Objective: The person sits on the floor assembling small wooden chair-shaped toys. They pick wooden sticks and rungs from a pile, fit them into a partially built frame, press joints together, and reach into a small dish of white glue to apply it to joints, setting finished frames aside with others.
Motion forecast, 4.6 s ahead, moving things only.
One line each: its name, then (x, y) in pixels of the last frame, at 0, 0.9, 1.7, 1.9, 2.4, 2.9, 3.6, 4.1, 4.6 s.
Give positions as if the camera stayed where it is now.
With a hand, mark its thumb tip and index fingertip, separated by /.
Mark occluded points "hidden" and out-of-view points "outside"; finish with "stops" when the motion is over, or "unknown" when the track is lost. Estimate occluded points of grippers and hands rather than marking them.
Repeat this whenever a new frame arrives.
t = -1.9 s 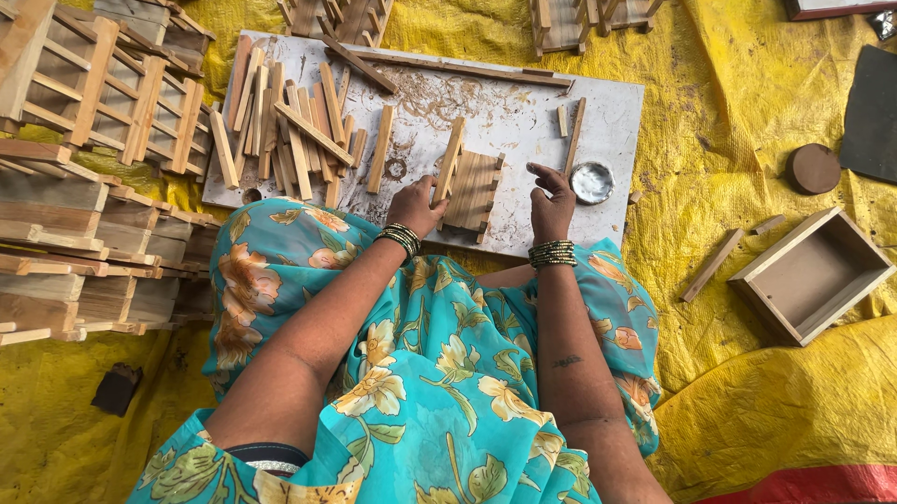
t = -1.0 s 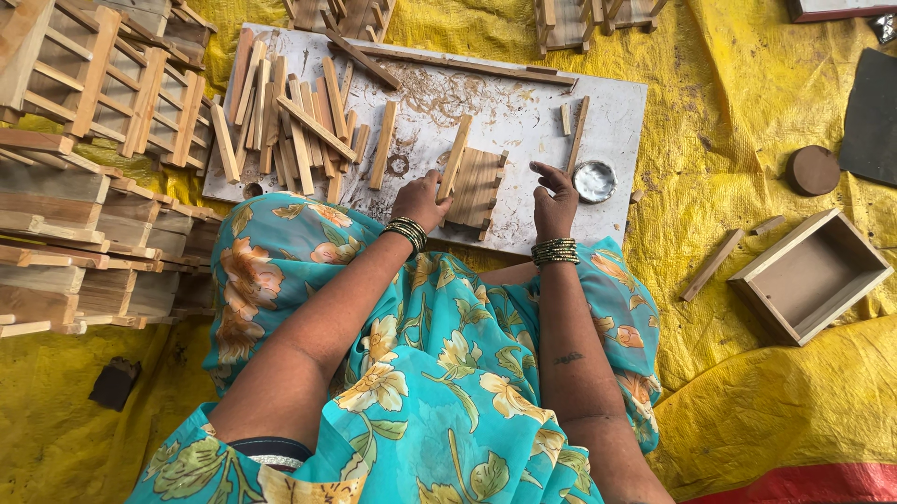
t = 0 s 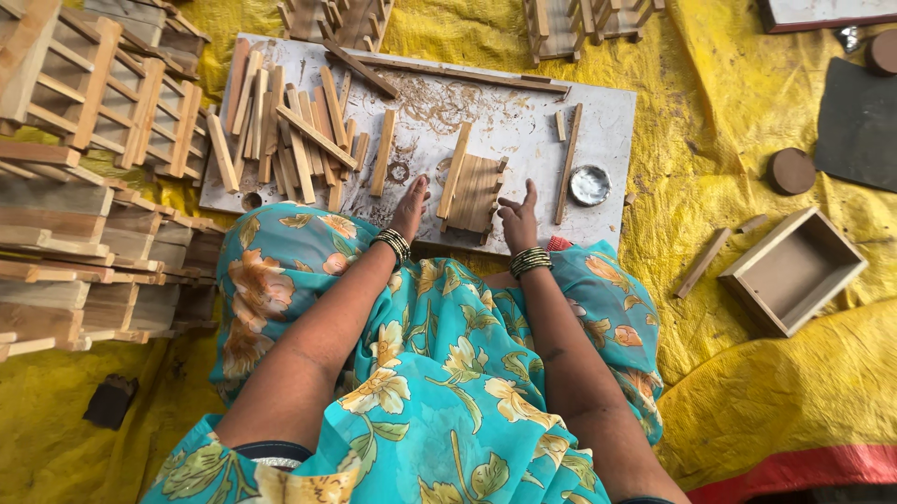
left hand: (429, 164)/(431, 158) (428, 144)/(443, 128) (465, 164)/(471, 134) stops
right hand: (501, 195)/(532, 160) (511, 165)/(534, 130) (468, 138)/(505, 109) (468, 139)/(501, 110) (470, 140)/(498, 112) (470, 141)/(498, 113) (469, 141)/(498, 114) (468, 137)/(498, 109) (473, 139)/(512, 112)

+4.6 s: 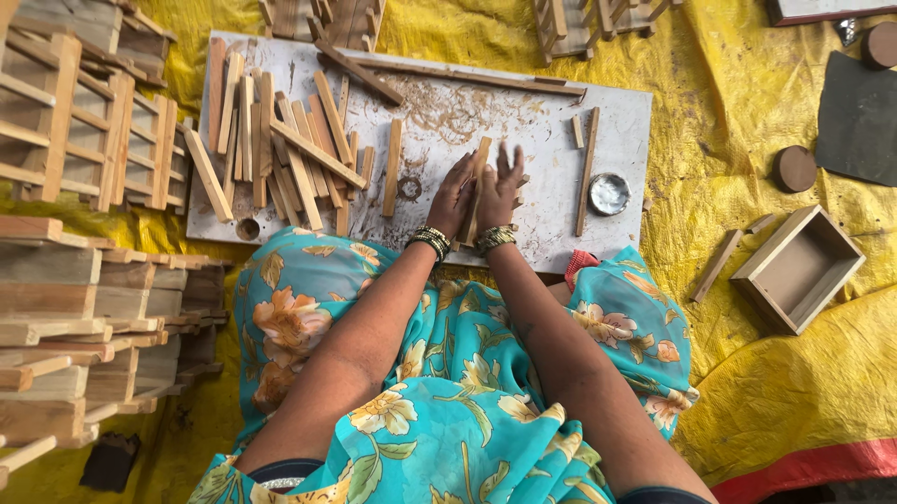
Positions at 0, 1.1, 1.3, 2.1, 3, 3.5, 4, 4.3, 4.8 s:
left hand: (480, 170)/(484, 138) (418, 161)/(431, 167) (415, 169)/(420, 169) outside (331, 289)/(332, 256) (329, 279)/(332, 258) (327, 282)/(331, 258) (329, 279)/(332, 259) (334, 275)/(336, 257)
right hand: (489, 146)/(529, 116) (503, 203)/(531, 163) (508, 199)/(541, 161) (543, 207)/(583, 170) (617, 191)/(619, 148) (587, 200)/(605, 170) (575, 209)/(586, 179) (590, 202)/(600, 175) (618, 200)/(632, 165)

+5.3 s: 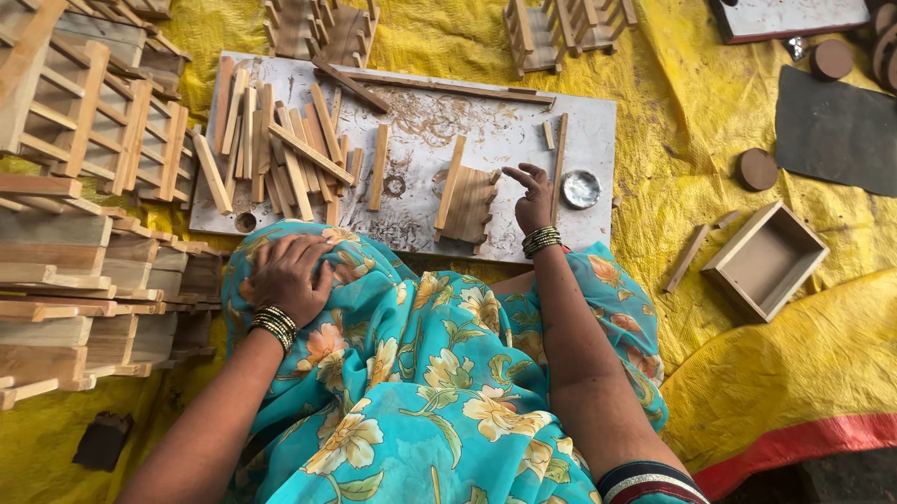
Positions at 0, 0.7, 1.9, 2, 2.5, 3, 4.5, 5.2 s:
right hand: (528, 201)/(500, 165) (523, 199)/(500, 174) (535, 199)/(528, 161) (531, 198)/(534, 157) (552, 185)/(546, 158) (596, 217)/(585, 191) (583, 211)/(580, 187) (575, 205)/(577, 184)

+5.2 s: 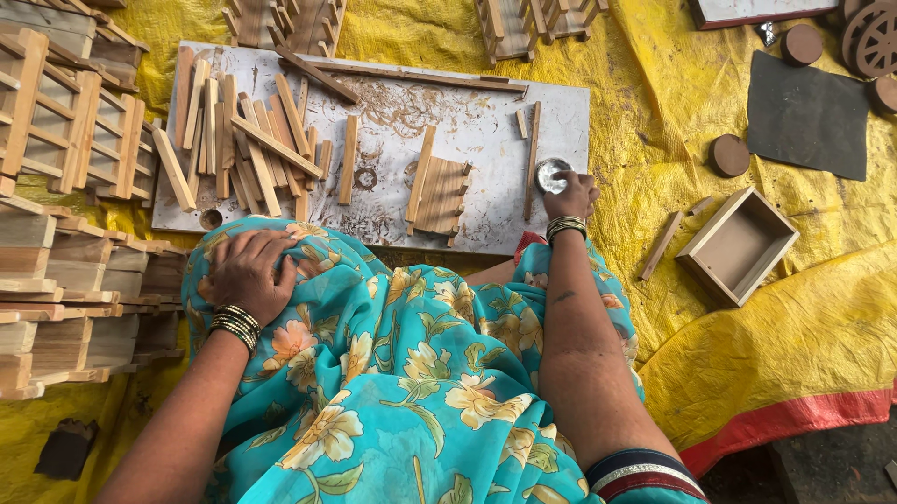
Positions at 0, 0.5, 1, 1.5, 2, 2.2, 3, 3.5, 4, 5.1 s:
right hand: (552, 195)/(553, 174) (542, 184)/(528, 154) (502, 195)/(471, 175) (498, 196)/(468, 177) (498, 199)/(471, 179) (500, 197)/(475, 179) (503, 201)/(469, 187) (497, 203)/(468, 198) (491, 202)/(474, 194) (501, 217)/(465, 185)

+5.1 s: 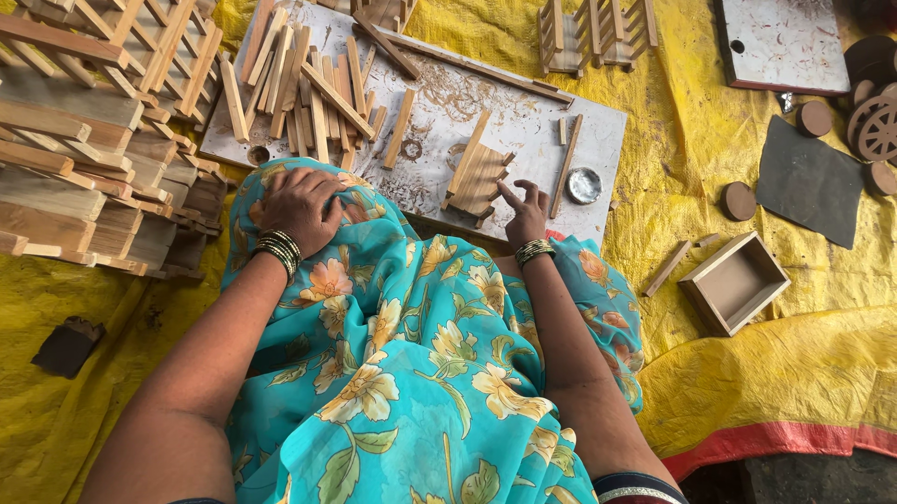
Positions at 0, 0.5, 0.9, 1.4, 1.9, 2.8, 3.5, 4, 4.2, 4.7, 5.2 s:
right hand: (521, 219)/(494, 182) (525, 219)/(501, 189) (525, 218)/(501, 197) (527, 215)/(504, 187) (597, 208)/(584, 180) (593, 217)/(586, 193) (531, 232)/(505, 201) (523, 232)/(491, 201) (519, 228)/(486, 202) (515, 234)/(492, 202) (512, 225)/(486, 204)

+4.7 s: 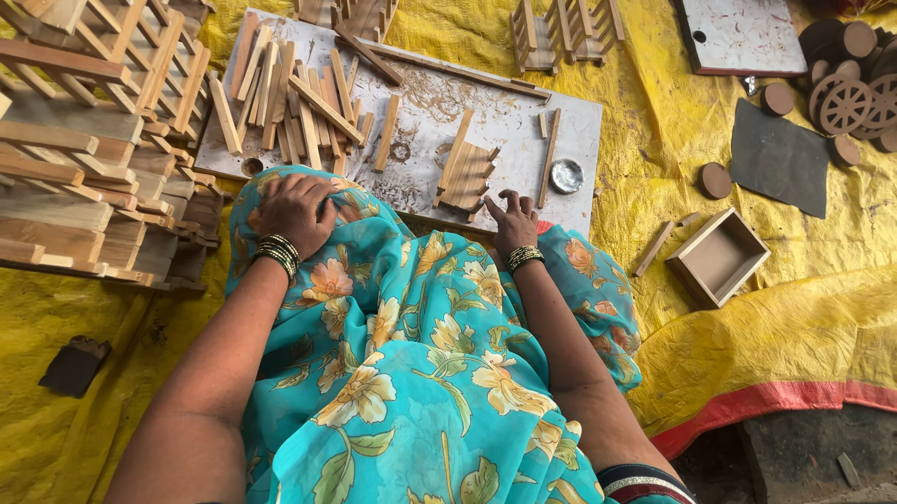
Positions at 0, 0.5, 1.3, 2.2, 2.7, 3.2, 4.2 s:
left hand: (330, 204)/(333, 191) (331, 203)/(334, 191) (330, 203)/(332, 190) (326, 205)/(329, 192) (326, 180)/(329, 177) (437, 154)/(443, 159) (430, 157)/(446, 168)
right hand: (505, 228)/(481, 200) (502, 220)/(475, 201) (508, 214)/(482, 201) (503, 219)/(473, 193) (501, 211)/(495, 173) (491, 213)/(520, 169) (483, 196)/(514, 159)

